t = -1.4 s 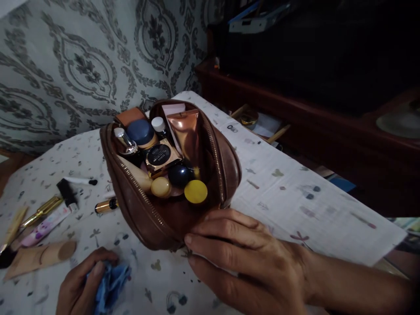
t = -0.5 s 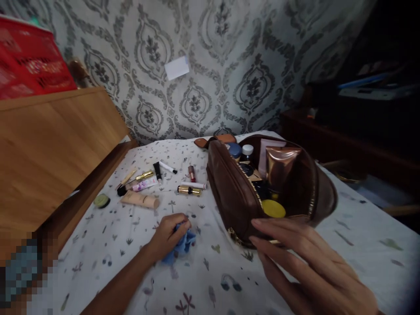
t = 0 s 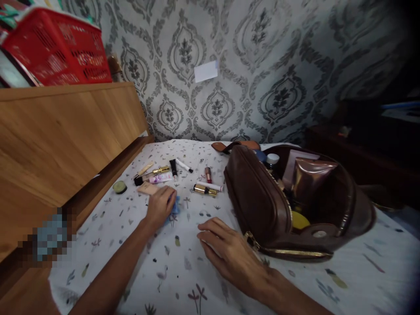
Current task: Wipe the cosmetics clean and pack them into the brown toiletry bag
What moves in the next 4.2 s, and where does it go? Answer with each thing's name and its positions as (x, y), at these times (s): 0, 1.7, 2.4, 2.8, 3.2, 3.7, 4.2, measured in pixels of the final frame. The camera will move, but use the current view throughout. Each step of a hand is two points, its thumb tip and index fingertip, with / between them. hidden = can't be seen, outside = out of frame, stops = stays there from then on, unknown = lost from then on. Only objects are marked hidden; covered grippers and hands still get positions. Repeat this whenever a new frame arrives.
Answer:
blue cleaning cloth: (175, 207) hidden (198, 230) (193, 225) (182, 217) (205, 215) (200, 232)
foundation bottle with black cap: (142, 179) hidden (207, 218) (205, 224) (208, 227) (211, 222) (217, 214)
right hand: (204, 239)/(198, 244) (204, 239)/(200, 219) (206, 231)/(204, 221) (207, 238)/(204, 231) (205, 228)/(204, 228) (217, 218)/(213, 213) (217, 216)/(219, 199)

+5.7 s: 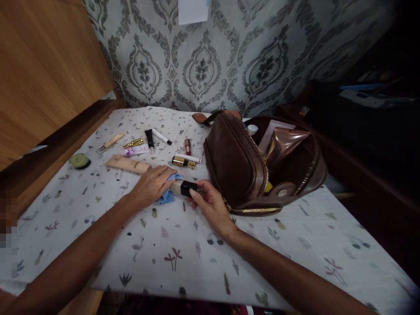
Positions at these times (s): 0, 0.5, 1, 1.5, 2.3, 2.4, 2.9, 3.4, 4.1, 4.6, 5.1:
blue cleaning cloth: (168, 191) (164, 197) (168, 199) (165, 195) (169, 197) (170, 197) (173, 197) (201, 212) (252, 185) (244, 184) (250, 182)
foundation bottle with black cap: (182, 188) (181, 197) (186, 191) (184, 191) (186, 189) (186, 189) (191, 190) (265, 214) outside (291, 153) (258, 162)
left hand: (174, 180)/(178, 174) (172, 172)/(171, 179) (181, 191)/(183, 183) (176, 185)/(179, 177) (181, 192)/(181, 185) (181, 192)/(182, 184) (183, 195)/(187, 183) (199, 196)/(223, 189) (235, 183)/(280, 167) (230, 188)/(274, 168) (233, 179)/(277, 167)
right hand: (189, 189)/(191, 185) (183, 206)/(180, 191) (185, 195)/(189, 187) (185, 197)/(190, 192) (190, 192)/(191, 192) (191, 191)/(191, 189) (190, 198)/(195, 176) (276, 221)/(279, 182) outside (287, 163)/(293, 159) (263, 172)/(255, 166)

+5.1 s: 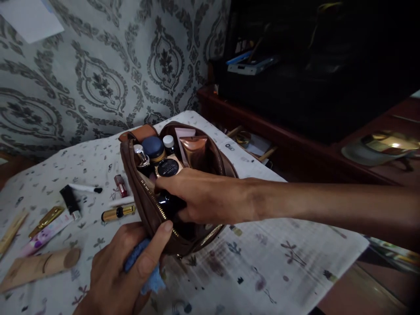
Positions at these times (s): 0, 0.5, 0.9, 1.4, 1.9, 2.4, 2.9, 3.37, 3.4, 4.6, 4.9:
left hand: (142, 250)/(166, 227) (149, 249)/(170, 225) (149, 251)/(167, 226) (151, 254)/(167, 226) (150, 252)/(165, 227) (149, 254)/(165, 227) (152, 253)/(165, 227) (150, 252)/(164, 227) (150, 253)/(164, 227) (142, 256)/(163, 230) (146, 254)/(163, 229)
right hand: (177, 212)/(164, 211) (177, 211)/(172, 215) (178, 213)/(170, 214) (179, 211)/(168, 211) (180, 218)/(172, 207) (173, 205)/(164, 208) (175, 213)/(157, 207) (169, 211)/(160, 202) (169, 211)/(160, 203) (180, 216)/(178, 221) (176, 209)/(169, 213)

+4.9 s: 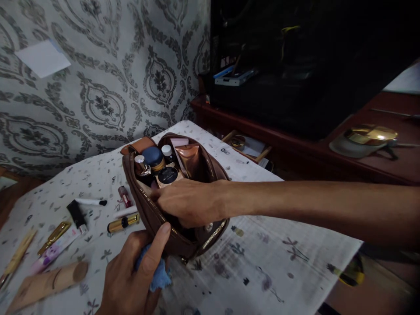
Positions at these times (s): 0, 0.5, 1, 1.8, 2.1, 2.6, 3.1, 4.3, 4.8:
blue cleaning cloth: (154, 270) (154, 270) (154, 270) (136, 277) (134, 273) (133, 275) (122, 270) (122, 284) (113, 310)
gold cosmetic tube with black band: (123, 223) (123, 223) (123, 223) (123, 223) (123, 223) (123, 223) (123, 223) (129, 245) (131, 269)
left hand: (151, 257)/(164, 228) (153, 257)/(164, 227) (155, 255)/(164, 227) (132, 270)/(133, 247) (121, 262)/(128, 241) (126, 258)/(131, 243) (114, 251)/(118, 236) (116, 261)/(121, 251) (109, 285)/(119, 282)
right hand: (177, 213)/(171, 217) (181, 222)/(171, 217) (184, 207)/(173, 209) (230, 234)/(242, 256) outside outside (131, 305)/(129, 314) (122, 276)/(131, 268) (115, 295)/(126, 282)

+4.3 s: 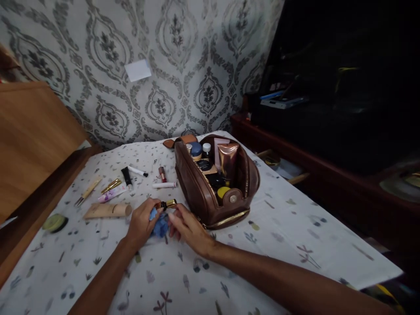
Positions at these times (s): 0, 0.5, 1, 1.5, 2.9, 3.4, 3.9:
blue cleaning cloth: (159, 224) (155, 233) (152, 237) (154, 242) (154, 237) (152, 238) (146, 253)
gold cosmetic tube with black band: (165, 205) (165, 219) (164, 218) (162, 223) (172, 220) (176, 216) (171, 219)
left hand: (159, 207)/(161, 205) (156, 217)/(159, 220) (156, 220)/(158, 218) (164, 231)/(162, 220) (163, 229)/(164, 220) (158, 227)/(163, 217) (149, 222)/(159, 223)
right hand: (167, 213)/(167, 216) (162, 221)/(164, 222) (163, 220)/(166, 221) (165, 221)/(170, 224) (162, 229)/(167, 218) unknown

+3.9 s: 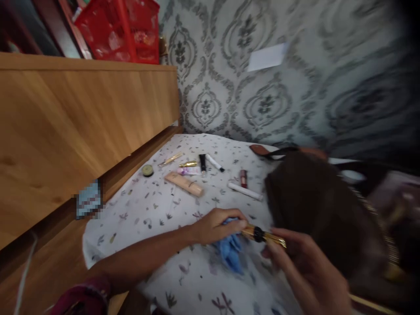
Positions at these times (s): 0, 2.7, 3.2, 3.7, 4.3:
blue cleaning cloth: (229, 248) hidden outside outside outside
gold cosmetic tube with black band: (261, 234) (303, 310) hidden hidden (403, 256)

